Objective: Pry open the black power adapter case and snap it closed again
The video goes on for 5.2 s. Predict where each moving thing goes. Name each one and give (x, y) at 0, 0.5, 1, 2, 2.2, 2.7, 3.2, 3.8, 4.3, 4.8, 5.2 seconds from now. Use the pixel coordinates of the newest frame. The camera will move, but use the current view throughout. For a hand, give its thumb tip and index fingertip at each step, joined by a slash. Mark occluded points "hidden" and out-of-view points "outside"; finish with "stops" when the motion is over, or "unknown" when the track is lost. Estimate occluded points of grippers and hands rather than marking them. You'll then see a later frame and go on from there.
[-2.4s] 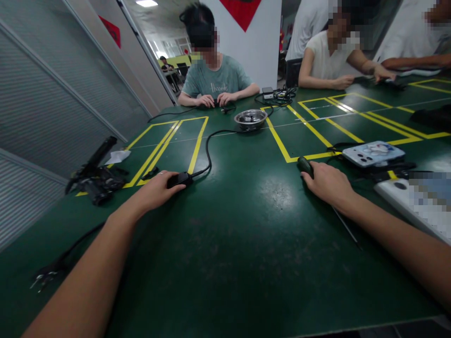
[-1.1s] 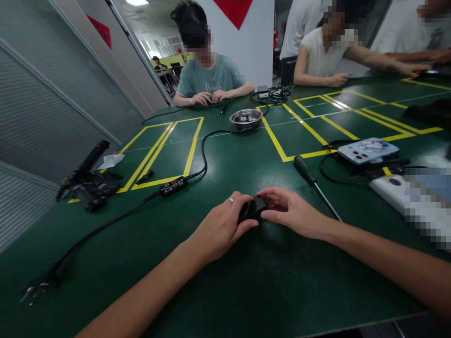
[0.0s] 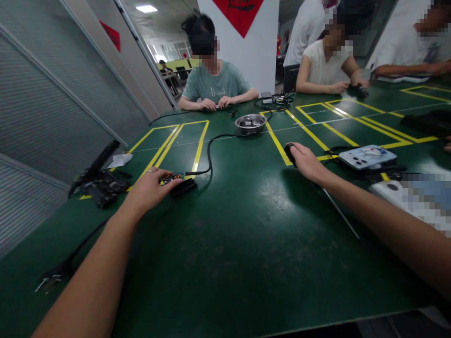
black adapter top cover: (290, 154) (285, 167) stops
black adapter bottom shell: (183, 189) (183, 189) (218, 190) (257, 222) (257, 222) (257, 222) (257, 222) (256, 220) stops
adapter circuit board with power cord: (171, 178) (164, 170) (168, 171) (200, 175) (221, 183) (258, 213) stops
left hand: (181, 180)/(173, 177) (174, 172)/(162, 170) (178, 171)/(169, 170) (207, 179)/(197, 172) (226, 189)/(216, 180) (261, 240)/(259, 207) (255, 227)/(260, 209) (256, 226)/(260, 210) (238, 217)/(236, 220) (240, 218)/(238, 219) (241, 217)/(241, 220)
right hand: (291, 149)/(284, 149) (212, 192)/(212, 186) (224, 193)/(224, 195) unknown

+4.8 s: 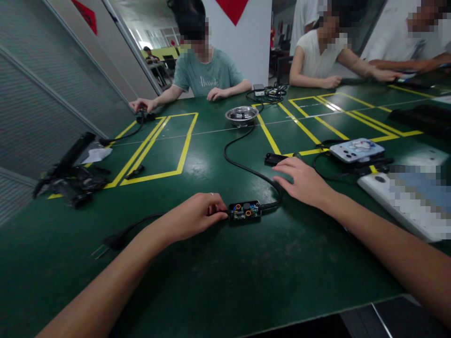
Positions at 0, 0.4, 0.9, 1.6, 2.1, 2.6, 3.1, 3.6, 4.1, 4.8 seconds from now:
black adapter top cover: (276, 160) (278, 163) (281, 162) (268, 188) (244, 205) (241, 208) (249, 207) stops
green-handled screwdriver: (310, 179) (310, 179) (310, 179) (310, 179) (310, 179) (310, 179) (312, 179) (316, 146) (322, 147) (336, 148)
left hand: (228, 214)/(226, 216) (229, 213)/(230, 217) (228, 214)/(228, 217) (228, 215)/(228, 217) (228, 215)/(228, 218) (231, 227)/(236, 190) (264, 222)/(265, 192) (255, 223)/(261, 207) stops
right hand: (277, 180)/(271, 172) (280, 174)/(279, 162) (285, 167)/(285, 153) (270, 199)/(264, 175) (257, 215)/(241, 201) (248, 236)/(222, 222) (297, 167)/(310, 161) (319, 133)/(316, 139) (312, 142)/(320, 141) (328, 139)/(330, 143)

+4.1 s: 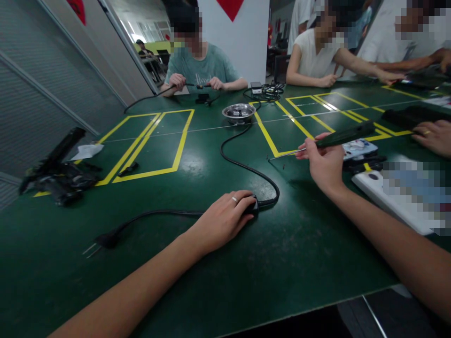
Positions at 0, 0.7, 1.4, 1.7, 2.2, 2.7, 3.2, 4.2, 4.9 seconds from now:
green-handled screwdriver: (317, 145) (331, 145) (323, 150) (318, 152) (314, 150) (310, 152) (309, 152) (336, 139) (295, 161)
left hand: (251, 216)/(257, 203) (250, 217)/(255, 202) (250, 217)/(253, 201) (250, 217)/(256, 199) (250, 217)/(254, 202) (250, 217)/(256, 202) (250, 217)/(256, 202) (231, 204)/(240, 204) (228, 200)/(236, 203)
right hand: (308, 139)/(316, 138) (323, 136)/(326, 140) (313, 143)/(316, 150) (309, 144)/(313, 150) (311, 142)/(305, 144) (320, 139)/(307, 143) (322, 139)/(309, 143) (341, 130)/(346, 126) (303, 152)/(298, 151)

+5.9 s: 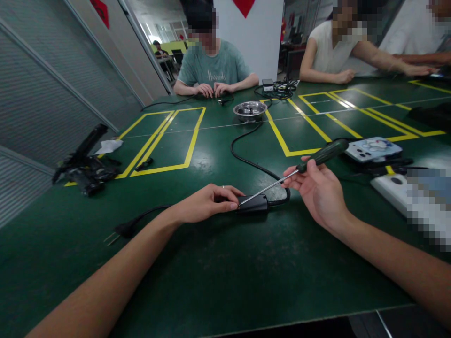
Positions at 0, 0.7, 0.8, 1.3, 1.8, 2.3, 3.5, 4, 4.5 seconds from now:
black adapter top cover: (252, 203) (252, 203) (252, 203) (252, 203) (252, 205) (196, 162) (231, 181) (268, 182) (287, 151)
black adapter bottom shell: (252, 212) (252, 212) (252, 212) (252, 212) (254, 215) (198, 168) (180, 174) stops
adapter circuit board with power cord: (252, 207) (252, 207) (252, 207) (252, 207) (252, 209) (196, 165) (181, 169) stops
green-handled screwdriver: (301, 168) (300, 171) (308, 174) (300, 170) (313, 163) (307, 170) (316, 170) stops
left hand: (238, 207)/(238, 213) (237, 205)/(241, 210) (237, 206)/(240, 210) (237, 207)/(241, 211) (256, 221)/(257, 198) (202, 174)/(201, 157) (231, 188)/(231, 171) (232, 193)/(233, 177) (184, 175)/(180, 166)
right hand: (310, 160)/(305, 160) (302, 168)/(303, 165) (301, 168)/(304, 166) (296, 171)/(296, 169) (301, 159)/(303, 164) (299, 168)/(303, 170) (273, 189)/(269, 170) (278, 184)/(277, 174) (290, 142)/(279, 144)

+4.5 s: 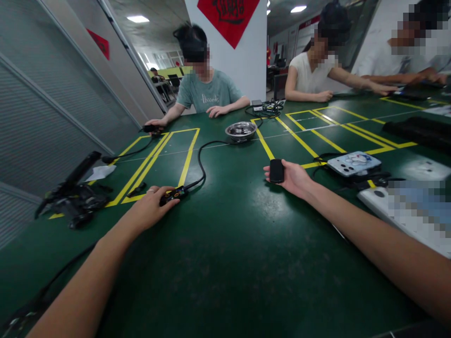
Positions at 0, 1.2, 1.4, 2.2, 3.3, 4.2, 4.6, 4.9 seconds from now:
black adapter bottom shell: (173, 198) (173, 198) (169, 203) (250, 244) (249, 242) (246, 242) (243, 237) (240, 239)
adapter circuit board with power cord: (173, 194) (153, 181) (157, 184) (202, 192) (247, 237) (246, 238) (244, 234) (241, 233)
left hand: (178, 200)/(175, 190) (161, 185)/(150, 179) (166, 186)/(155, 181) (203, 196)/(200, 189) (240, 251)/(244, 230) (222, 241)/(218, 242) (224, 238)/(225, 238) (232, 231)/(232, 205)
right hand: (279, 161)/(269, 164) (210, 197)/(207, 190) (171, 212)/(168, 201) (260, 251)/(249, 237) (269, 232)/(260, 223) (269, 234)/(263, 231) (266, 233)/(260, 231) (276, 190)/(271, 173)

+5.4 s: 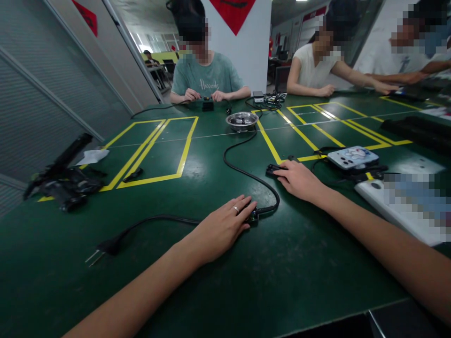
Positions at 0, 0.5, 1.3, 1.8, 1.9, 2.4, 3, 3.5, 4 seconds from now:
black adapter top cover: (278, 172) (285, 155) (241, 207) (241, 213) (247, 211) stops
green-handled screwdriver: (307, 179) (307, 179) (307, 179) (307, 179) (307, 179) (306, 178) (333, 145) (317, 153) (332, 150)
left hand: (249, 224)/(258, 204) (246, 228)/(252, 199) (225, 221)/(225, 223) (225, 225)/(227, 211) (227, 218)/(229, 186) (257, 225)/(256, 195) (250, 225)/(260, 216) stops
right hand: (279, 178)/(274, 173) (294, 156)/(287, 150) (249, 217)/(237, 198) (244, 229)/(235, 205) (256, 205)/(249, 182) (299, 175)/(305, 177) (333, 134)/(331, 139) (312, 147)/(311, 151) (327, 142)/(321, 149)

